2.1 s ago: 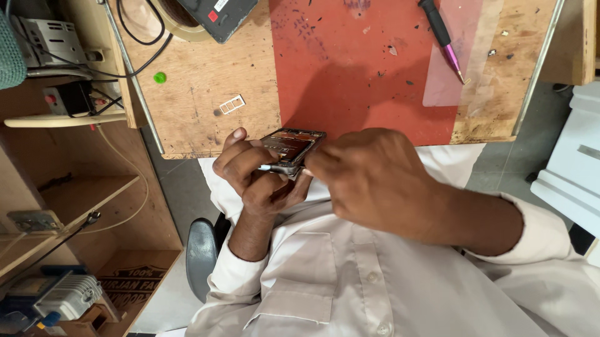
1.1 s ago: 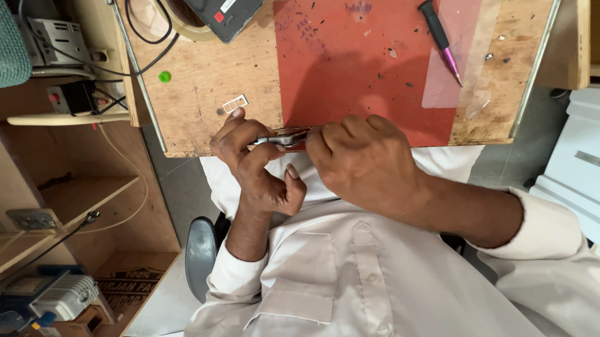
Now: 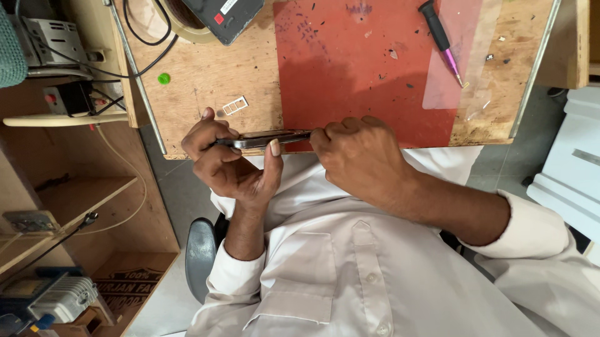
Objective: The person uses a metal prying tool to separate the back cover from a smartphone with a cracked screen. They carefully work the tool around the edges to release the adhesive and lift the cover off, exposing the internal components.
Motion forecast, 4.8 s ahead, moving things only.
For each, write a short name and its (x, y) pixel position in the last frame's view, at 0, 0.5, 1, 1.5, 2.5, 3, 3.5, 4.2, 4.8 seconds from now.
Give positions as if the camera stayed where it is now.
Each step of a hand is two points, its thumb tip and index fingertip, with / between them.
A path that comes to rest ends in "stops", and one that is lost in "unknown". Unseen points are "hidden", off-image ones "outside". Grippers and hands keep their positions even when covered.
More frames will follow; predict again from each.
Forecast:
smartphone body with exposed battery: (269, 139) (279, 126) (292, 103) (301, 110) (304, 112) (304, 116) (307, 120) (306, 123) (306, 128)
metal scalpel blade: hidden hidden hidden hidden hidden (353, 127) (373, 106) (357, 136) (360, 136)
left hand: (276, 140)/(232, 150) (262, 130)/(221, 144) (272, 103)/(244, 90) (311, 138)/(286, 95) (318, 128)/(312, 110) (316, 126)/(311, 115) (316, 126)/(310, 116) (309, 123)/(307, 123) (303, 122)/(302, 132)
right hand: (334, 149)/(333, 148) (351, 140)/(350, 134) (373, 113)/(378, 111) (357, 103)/(361, 90) (363, 119)/(371, 116) (370, 128)/(374, 124) (392, 118)/(381, 108) (361, 136)/(366, 138) (380, 139)/(368, 130)

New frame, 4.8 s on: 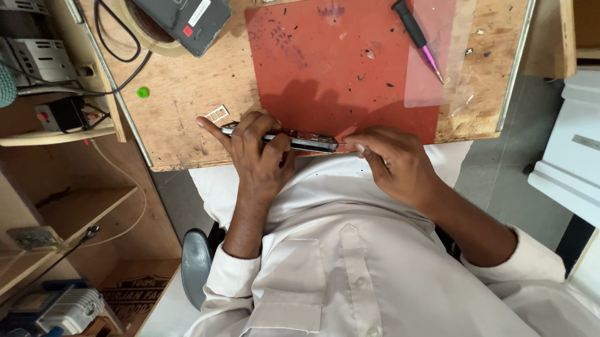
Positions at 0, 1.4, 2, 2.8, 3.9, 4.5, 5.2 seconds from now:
smartphone body with exposed battery: (289, 139) (296, 120) (296, 121) (294, 130) (294, 138) (296, 155) (310, 127)
metal scalpel blade: (342, 144) (337, 132) (331, 136) (327, 141) (328, 131) (346, 164) (334, 136)
left hand: (286, 132)/(283, 143) (298, 132)/(292, 107) (298, 137)/(291, 113) (296, 138)/(288, 128) (316, 137)/(271, 147) (305, 153)/(274, 169) (339, 131)/(274, 142)
right hand: (363, 146)/(350, 138) (341, 135)/(344, 142) (341, 140)/(340, 139) (334, 145)/(337, 147) (347, 138)/(341, 128) (360, 157)/(367, 172) (354, 133)/(356, 134)

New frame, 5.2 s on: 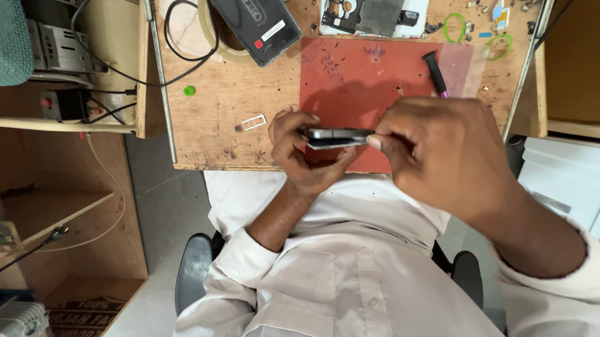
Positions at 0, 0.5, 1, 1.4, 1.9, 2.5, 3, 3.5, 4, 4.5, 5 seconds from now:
smartphone body with exposed battery: (337, 135) (316, 120) (315, 121) (313, 123) (306, 129) (299, 135) (301, 130) (307, 131) (331, 116) (356, 124) (378, 134)
thin phone panel with reflective backing: (336, 146) (315, 130) (313, 132) (311, 134) (302, 142) (288, 156) (289, 158) (286, 160) (275, 153) (266, 136) (273, 129)
metal scalpel blade: (366, 140) (356, 128) (343, 135) (340, 139) hidden hidden hidden (373, 114) (376, 105) stops
left hand: (359, 143)/(305, 141) (342, 126)/(289, 124) (341, 131)/(286, 122) (303, 141)/(282, 122) (308, 144)/(279, 123) (330, 152)/(283, 121) (322, 163)/(283, 120) (311, 170)/(289, 122) (289, 166)/(245, 101) (262, 149)/(235, 116) (280, 143)/(277, 142)
right hand: (383, 140)/(386, 140) (373, 130)/(378, 127) (349, 131)/(355, 131) (345, 130)/(352, 132) (341, 137)/(340, 137) (340, 144)/(333, 142) (338, 146)/(336, 146) (372, 125)/(373, 114) (314, 147)/(307, 89) (337, 152)/(350, 95) (354, 164)/(383, 112)

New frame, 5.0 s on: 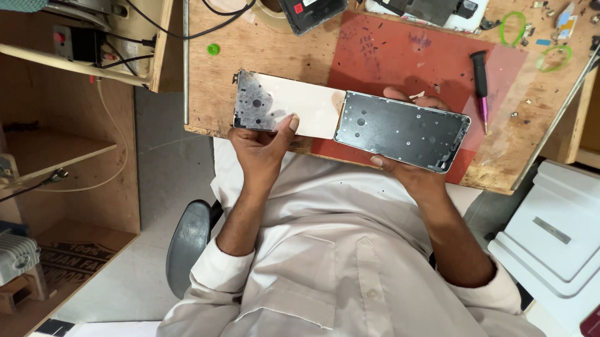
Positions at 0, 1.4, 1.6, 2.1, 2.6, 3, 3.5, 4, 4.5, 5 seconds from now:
smartphone body with exposed battery: (402, 131) (404, 130) (401, 132) (403, 137) (410, 136) (410, 136) (407, 138) (406, 143) (323, 139) (306, 136)
thin phone panel with reflective backing: (288, 106) (296, 145) (294, 145) (289, 156) (287, 161) (287, 164) (286, 168) (300, 158) (280, 140) hidden
left hand: (294, 122)/(290, 120) (320, 163)/(306, 106) (317, 165)/(304, 117) (314, 171)/(298, 129) (313, 180)/(299, 130) (313, 186)/(298, 133) (319, 185)/(302, 129) (324, 175)/(315, 121) (322, 172)/(312, 110) (324, 166)/(298, 113)
right hand: (370, 159)/(413, 108) (383, 162)/(416, 90) (381, 163)/(414, 92) (383, 169)/(415, 97) (394, 173)/(419, 97) (395, 171)/(422, 101) (391, 173)/(419, 103) (379, 165)/(410, 111) (335, 173)/(355, 86) (364, 129)/(366, 117)

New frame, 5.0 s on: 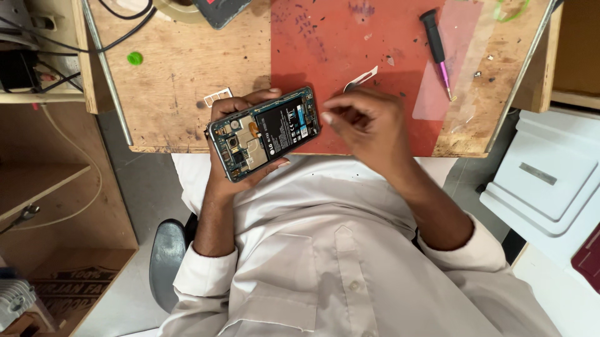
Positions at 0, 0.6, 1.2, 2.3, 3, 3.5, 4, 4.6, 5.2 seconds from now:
smartphone body with exposed battery: (264, 134) (264, 135) (225, 121) (235, 151) (234, 154) (235, 154) (239, 155) (261, 149) (272, 141)
thin phone panel with reflective backing: hidden hidden (185, 148) (185, 159) (186, 159) (187, 159) (194, 167) (225, 162) (234, 150)
left hand: (291, 162)/(250, 110) (289, 162)/(249, 112) (227, 164)/(238, 100) (220, 198)/(271, 119) (221, 201)/(271, 120) (222, 201)/(272, 123) (230, 201)/(270, 134) (254, 186)/(279, 128) (260, 173)/(286, 119)
right hand: (328, 113)/(328, 100) (310, 110)/(313, 105) (307, 140)/(305, 117) (300, 197)/(297, 186) (302, 202)/(298, 187) (300, 200)/(298, 185) (303, 200)/(302, 185) (311, 177)/(310, 182) (302, 187)/(301, 184)

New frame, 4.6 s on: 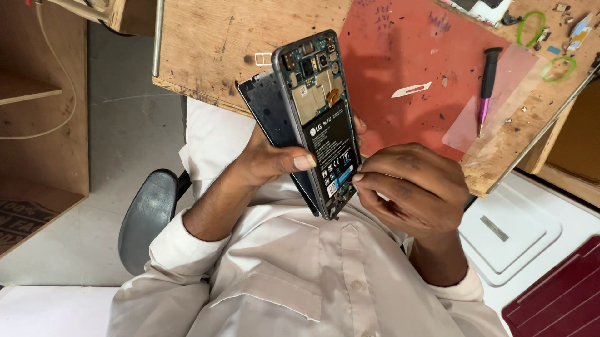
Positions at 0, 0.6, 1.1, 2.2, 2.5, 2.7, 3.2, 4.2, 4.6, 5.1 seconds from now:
smartphone body with exposed battery: (319, 124) (329, 120) (364, 98) (467, 114) (474, 129) (478, 140) (482, 142) (475, 172) (490, 178) (493, 185)
thin phone panel with reflective backing: (277, 126) (284, 117) (306, 112) (301, 190) (288, 211) (290, 219) (303, 228) (272, 211) (288, 216) (293, 215)
left hand: (310, 160)/(339, 109) (314, 149)/(342, 103) (368, 163)/(318, 86) (362, 235)/(306, 146) (358, 267)/(284, 178) (358, 279)/(283, 192) (365, 300)/(283, 216) (312, 239)/(258, 180) (342, 259)/(277, 192) (347, 255)/(283, 192)
right hand: (357, 168)/(362, 172) (343, 176)/(352, 172) (349, 185)/(368, 135) (385, 181)/(397, 104) (401, 193)/(409, 118) (409, 196)/(430, 122) (442, 199)/(452, 119) (400, 222)/(462, 131) (423, 233)/(486, 138) (413, 231)/(497, 143)

